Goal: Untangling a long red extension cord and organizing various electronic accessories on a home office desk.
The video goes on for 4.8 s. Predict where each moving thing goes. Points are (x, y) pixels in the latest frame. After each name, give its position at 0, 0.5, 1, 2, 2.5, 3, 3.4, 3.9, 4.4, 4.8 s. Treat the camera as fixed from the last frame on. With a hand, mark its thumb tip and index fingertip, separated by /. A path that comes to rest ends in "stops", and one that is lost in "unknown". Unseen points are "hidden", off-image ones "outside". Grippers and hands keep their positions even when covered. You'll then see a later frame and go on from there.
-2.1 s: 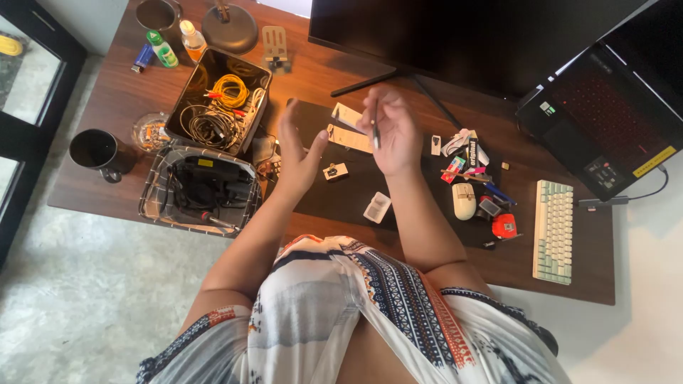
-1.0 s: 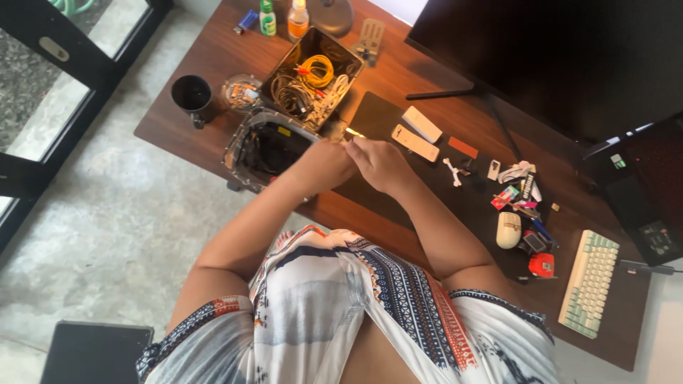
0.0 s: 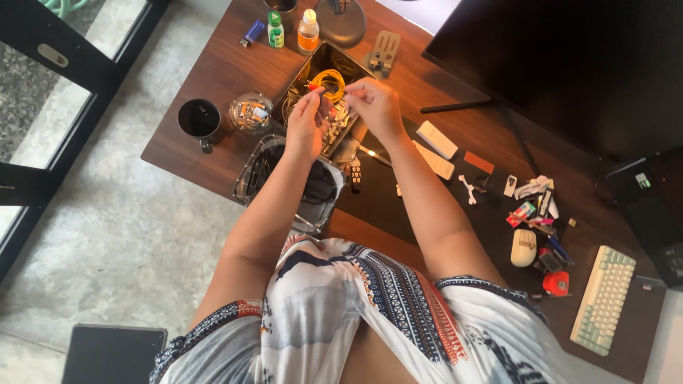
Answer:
short black cable: hidden hidden hidden hidden hidden hidden (481, 152) (487, 144) (461, 140) (437, 147)
left hand: (314, 96)/(321, 90) (275, 111)/(269, 98) (270, 123)/(267, 110) (272, 151)/(271, 136) (403, 165)/(393, 149) (399, 152)/(396, 140) (456, 154)/(473, 149) (460, 161)/(462, 159) (440, 154)/(460, 150) (430, 153)/(437, 150)
right hand: (347, 96)/(347, 88) (331, 89)/(329, 83) (316, 97)/(312, 89) (478, 166)/(482, 155) (477, 215)/(480, 202) (504, 213)/(502, 202) (503, 167)/(492, 150) (501, 162)/(488, 161) (469, 158)/(458, 159) (430, 168)/(416, 181)

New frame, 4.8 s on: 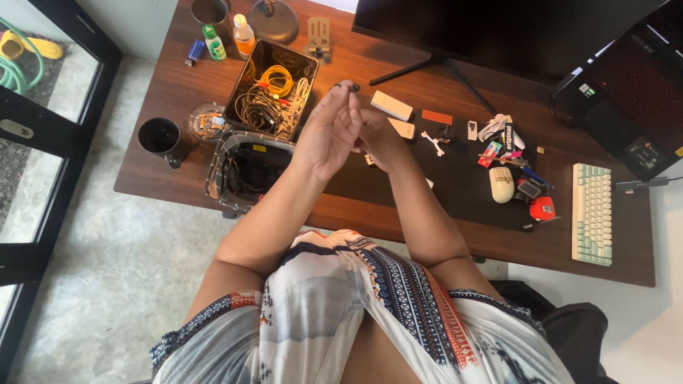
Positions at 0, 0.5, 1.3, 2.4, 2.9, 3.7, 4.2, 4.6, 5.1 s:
short black cable: (350, 86) (344, 111) (288, 113) (255, 87) hidden hidden hidden hidden hidden
small translucent plastic packet: (304, 132) (304, 132) (304, 132) (304, 132) (304, 132) (304, 132) (330, 122) (354, 113) (390, 100)
left hand: (339, 90)/(346, 86) (335, 106)/(342, 108) (293, 122)/(289, 118) (248, 140)/(244, 133) (241, 141)/(238, 133) (378, 175)/(371, 156) (326, 145)/(314, 134) (321, 134)/(311, 129) (384, 111)/(382, 99)
right hand: (355, 112)/(348, 129) (353, 111)/(349, 124) (301, 111)/(298, 107) (260, 94)/(256, 91) (266, 81)/(251, 72) (431, 176)/(440, 159) (465, 171)/(472, 154) (450, 158)/(454, 142) (418, 122)/(409, 117)

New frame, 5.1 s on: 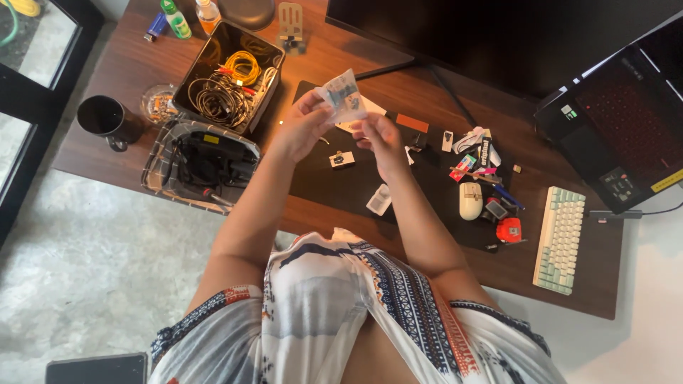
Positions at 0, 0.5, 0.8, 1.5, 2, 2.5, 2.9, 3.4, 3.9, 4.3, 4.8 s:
small translucent plastic packet: (343, 97) (305, 114) (264, 112) (266, 45) (285, 39) (259, 38) (260, 40) (259, 69) (279, 74) stops
metal tweezers: (309, 130) (309, 130) (309, 130) (309, 130) (309, 130) (309, 130) (309, 130) (309, 130) (309, 130) (310, 127) (292, 56)
left hand: (329, 109)/(329, 96) (292, 129)/(296, 114) (246, 124)/(245, 103) (242, 99)/(241, 94) (276, 97)/(265, 89) (251, 54)/(254, 61) (244, 55)/(241, 59) (236, 61)/(240, 54) (283, 87)/(284, 74) (285, 84)/(283, 67) (270, 88)/(282, 71)
right hand: (363, 125)/(357, 118) (319, 110)/(321, 109) (278, 116)/(277, 106) (282, 43)/(289, 42) (301, 44)/(305, 46) (276, 41)/(279, 40) (277, 47)/(277, 41) (266, 70)/(265, 74) (313, 69)/(310, 66) (324, 135)/(326, 129) (308, 43)/(310, 45)

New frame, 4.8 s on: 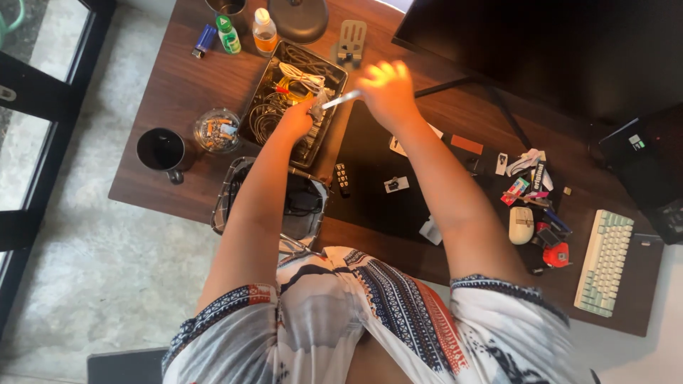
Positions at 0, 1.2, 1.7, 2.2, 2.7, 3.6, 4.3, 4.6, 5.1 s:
small translucent plastic packet: (319, 103) (285, 88) stops
thin black looped cable: hidden hidden hidden hidden (472, 170) (547, 146) (310, 140) (273, 114) (258, 88)
left hand: (307, 117)/(319, 98) (300, 119)/(306, 111) (299, 96)/(303, 85) (464, 172)/(467, 166) (484, 167)/(486, 163) (527, 152)/(532, 146) (303, 158)/(311, 150) (258, 165)/(262, 154) (197, 166)/(204, 157)
right hand: (360, 88)/(362, 90) (360, 153)/(357, 144) (455, 235)/(462, 228) (490, 168)/(500, 153) (470, 180)/(474, 170) (560, 166)/(570, 148) (322, 164)/(328, 148) (281, 115)/(285, 103) (258, 89)/(259, 82)

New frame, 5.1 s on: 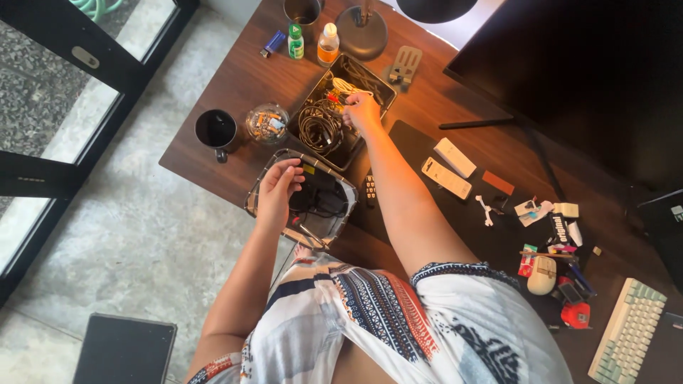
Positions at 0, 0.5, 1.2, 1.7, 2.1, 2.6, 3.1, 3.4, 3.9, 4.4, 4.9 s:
red tape measure: (576, 315) (576, 315) (576, 315) (576, 315) (576, 315) (574, 310) (571, 305) (567, 303) (602, 317) (662, 341) (639, 290)
small clear plastic case: (468, 256) (468, 256) (468, 256) (468, 256) (465, 258) (520, 255) stops
left hand: (290, 168)/(297, 161) (292, 165)/(298, 158) (359, 198)/(367, 189) (466, 247)/(471, 242) (450, 266)/(486, 247) (508, 269)/(541, 239) (560, 289)/(581, 285) (572, 291)/(593, 287) (578, 287)/(577, 270) (563, 280)/(569, 259) (593, 253)/(596, 259)
right hand: (345, 108)/(347, 101) (342, 106)/(342, 97) (441, 204)/(456, 189) (531, 297)/(549, 295) (585, 336)/(608, 343) (589, 302)/(595, 290) (575, 314)/(611, 302) (565, 310)/(605, 299) (603, 316)/(649, 318) (679, 352)/outside outside

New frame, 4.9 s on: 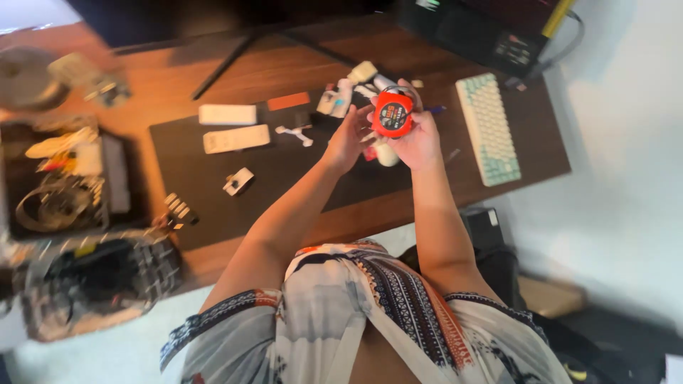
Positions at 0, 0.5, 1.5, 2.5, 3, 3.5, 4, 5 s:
red tape measure: (393, 114) (154, 213) (111, 237) (137, 278) (132, 276) (127, 274) (116, 288) (116, 288)
black checkered fabric pouch: (96, 283) (96, 283) (96, 283) (53, 287) (44, 281) (51, 278) (44, 285) (94, 261)
left hand: (357, 110)/(374, 108) (146, 213)/(154, 189) (159, 234)/(166, 220) (130, 314)/(121, 304) (115, 304)/(107, 302) (121, 305)/(111, 304) (70, 310)/(45, 309) (103, 293)/(79, 311)
right hand: (415, 112)/(401, 80) (153, 216)/(134, 188) (100, 261)/(68, 253) (159, 279)/(151, 276) (149, 277)/(139, 270) (141, 271)/(145, 263) (85, 259)/(79, 239) (102, 174)/(98, 146)

